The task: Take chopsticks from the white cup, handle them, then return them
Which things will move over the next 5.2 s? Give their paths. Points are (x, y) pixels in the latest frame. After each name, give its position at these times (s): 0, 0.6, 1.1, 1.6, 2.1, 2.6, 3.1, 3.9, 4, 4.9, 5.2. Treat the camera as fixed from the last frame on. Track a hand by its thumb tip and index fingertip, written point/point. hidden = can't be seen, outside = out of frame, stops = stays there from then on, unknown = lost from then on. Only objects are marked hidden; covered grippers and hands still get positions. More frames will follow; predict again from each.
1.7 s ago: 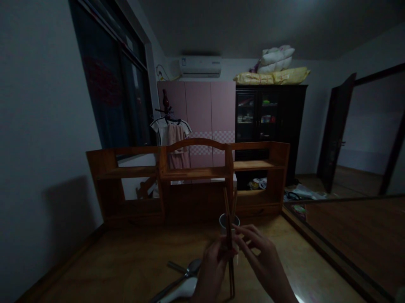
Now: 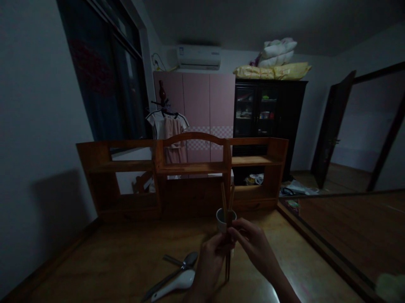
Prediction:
left hand: (232, 245)/(235, 233) (229, 245)/(233, 234) (228, 247)/(232, 240) (230, 262)/(235, 252) (228, 259)/(235, 253) (228, 259)/(234, 257) (229, 261)/(235, 254) (229, 262)/(234, 258) (229, 262)/(235, 259) (229, 265)/(234, 263) (230, 264)/(235, 263)
right hand: (232, 230)/(229, 230) (228, 232)/(225, 230) (226, 237)/(225, 238) (228, 237)/(226, 238) (228, 236)/(226, 237) (229, 237)/(227, 237) (230, 237)/(228, 237) (230, 237)/(229, 239) (229, 237)/(229, 238) (229, 242)/(224, 236) (229, 242)/(225, 242)

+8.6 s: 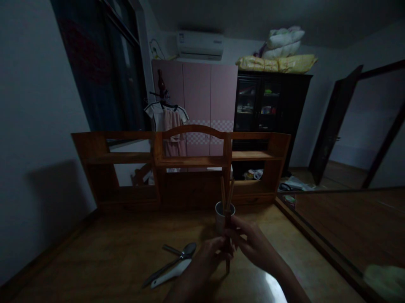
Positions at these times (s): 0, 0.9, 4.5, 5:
pair of brown wooden chopsticks: (228, 242) (228, 241) (236, 199) (236, 199)
left hand: (232, 257)/(235, 255) (231, 256)/(235, 253) (182, 259)/(183, 260) (176, 255)/(182, 248)
right hand: (229, 232)/(227, 233) (229, 232)/(227, 232) (242, 259)/(238, 255) (239, 267)/(235, 259)

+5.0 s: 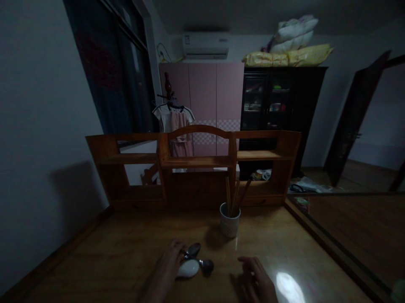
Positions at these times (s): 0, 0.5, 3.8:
metal spoon: (193, 258) (195, 255) (233, 214)
left hand: (180, 254)/(186, 248) (177, 257)/(190, 245) (167, 284)/(171, 270)
right hand: (243, 272)/(240, 263) (244, 273)/(240, 265) (259, 240)/(260, 235)

